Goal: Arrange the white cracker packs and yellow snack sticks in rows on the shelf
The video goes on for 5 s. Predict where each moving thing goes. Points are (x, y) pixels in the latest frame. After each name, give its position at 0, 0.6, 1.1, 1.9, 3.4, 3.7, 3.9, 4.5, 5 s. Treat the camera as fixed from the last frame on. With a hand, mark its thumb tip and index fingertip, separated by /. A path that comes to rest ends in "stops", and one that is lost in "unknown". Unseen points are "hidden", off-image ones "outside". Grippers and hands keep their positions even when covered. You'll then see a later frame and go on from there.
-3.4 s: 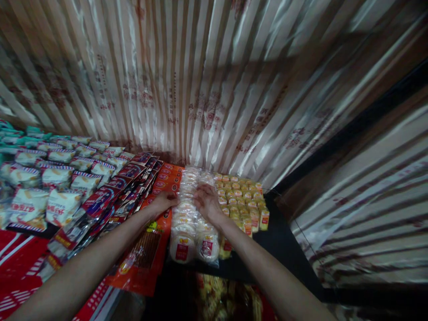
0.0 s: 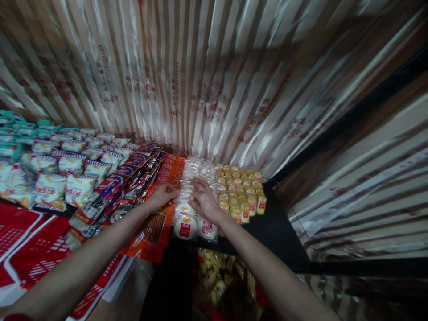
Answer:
row of white cracker packs: (207, 205) (207, 205) (207, 205) (207, 205) (212, 193) stops
left hand: (182, 193)/(175, 194) (184, 203)/(178, 204) (184, 203)/(178, 204) (180, 210)/(178, 208) (207, 160)/(208, 161) (208, 158)/(210, 159) (207, 162)/(208, 164) (206, 161)/(206, 163) (206, 160)/(208, 160)
right hand: (192, 202)/(191, 203) (190, 214)/(193, 213) (193, 209)/(193, 212) (192, 212)/(192, 210) (215, 161)/(213, 162) stops

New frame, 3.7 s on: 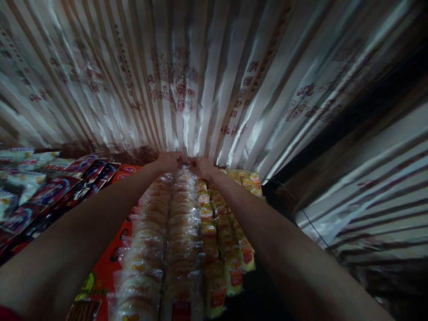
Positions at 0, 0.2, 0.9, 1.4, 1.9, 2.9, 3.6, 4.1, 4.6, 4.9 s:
row of white cracker packs: (183, 237) (186, 233) (185, 234) (184, 237) (185, 238) (184, 240) (183, 242) (181, 242) (182, 245) (181, 246)
left hand: (181, 163)/(184, 163) (179, 169)/(181, 171) (178, 167)/(179, 169) (178, 166)/(180, 166) (178, 173)/(179, 176) (174, 183)/(176, 186) (175, 179)/(177, 183) (175, 179)/(176, 183) (174, 187)/(175, 191) (174, 186)/(174, 192)
right hand: (192, 167)/(190, 166) (194, 165)/(193, 168) (193, 170)/(191, 170) (194, 168)/(191, 168) (192, 175)/(192, 177) (190, 186)/(188, 188) (189, 188)/(187, 188) (189, 191)/(188, 192) (190, 189)/(187, 187) (191, 201)/(187, 206)

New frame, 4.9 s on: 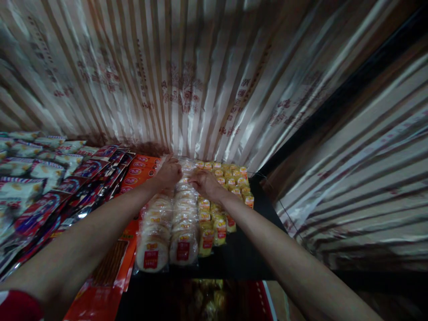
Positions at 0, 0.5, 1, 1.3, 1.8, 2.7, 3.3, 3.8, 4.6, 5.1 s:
left hand: (180, 172)/(180, 176) (180, 172)/(180, 177) (183, 175)/(182, 177) (179, 176)/(179, 181) (180, 176)/(180, 180) (181, 176)/(180, 180) (179, 181)/(179, 186) (179, 181)/(180, 185) (181, 186)/(180, 189) (181, 186)/(181, 189)
right hand: (193, 183)/(190, 187) (194, 183)/(190, 186) (195, 179)/(194, 178) (192, 184)/(190, 184) (190, 187)/(187, 188) (192, 184)/(187, 185) (191, 194)/(189, 194) (190, 193)/(191, 192) (191, 189)/(191, 189) (188, 201)/(190, 201)

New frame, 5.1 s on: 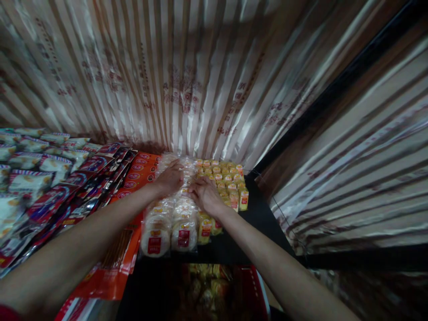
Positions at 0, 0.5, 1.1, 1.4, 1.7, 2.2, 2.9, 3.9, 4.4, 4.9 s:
left hand: (181, 181)/(181, 184) (181, 181)/(180, 185) (181, 188)/(181, 192) (181, 188)/(179, 191) (181, 188)/(180, 191) (180, 188)/(179, 192) (183, 195)/(181, 197) (183, 201)/(182, 198) (179, 195)/(178, 198) (179, 197)/(179, 201)
right hand: (188, 194)/(189, 195) (190, 191)/(191, 191) (190, 192)/(190, 191) (188, 196)/(187, 197) (187, 202)/(188, 204) (188, 198)/(187, 199) (188, 197)/(188, 197) (189, 201)/(190, 201) (187, 218)/(187, 216) (184, 220)/(186, 220)

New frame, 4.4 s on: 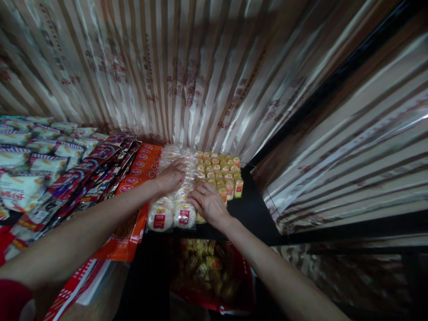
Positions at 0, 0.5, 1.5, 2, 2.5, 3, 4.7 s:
left hand: (182, 181)/(181, 184) (182, 182)/(182, 186) (178, 195)/(177, 197) (181, 194)/(178, 196) (206, 237)/(214, 235) (206, 236)/(213, 228) (235, 230)/(235, 211)
right hand: (189, 199)/(189, 199) (186, 202)/(188, 202) (188, 194)/(188, 199) (214, 205)/(212, 203) (212, 224)/(205, 219) (223, 225)/(216, 216) (244, 176)/(234, 168)

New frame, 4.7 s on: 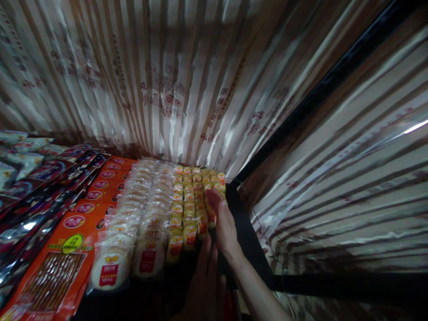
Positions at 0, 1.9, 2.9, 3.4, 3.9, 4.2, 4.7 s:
left hand: (215, 274)/(214, 247) (226, 263)/(221, 236) (221, 251)/(217, 232) (222, 255)/(220, 235) (221, 255)/(219, 236) (223, 263)/(226, 242) outside

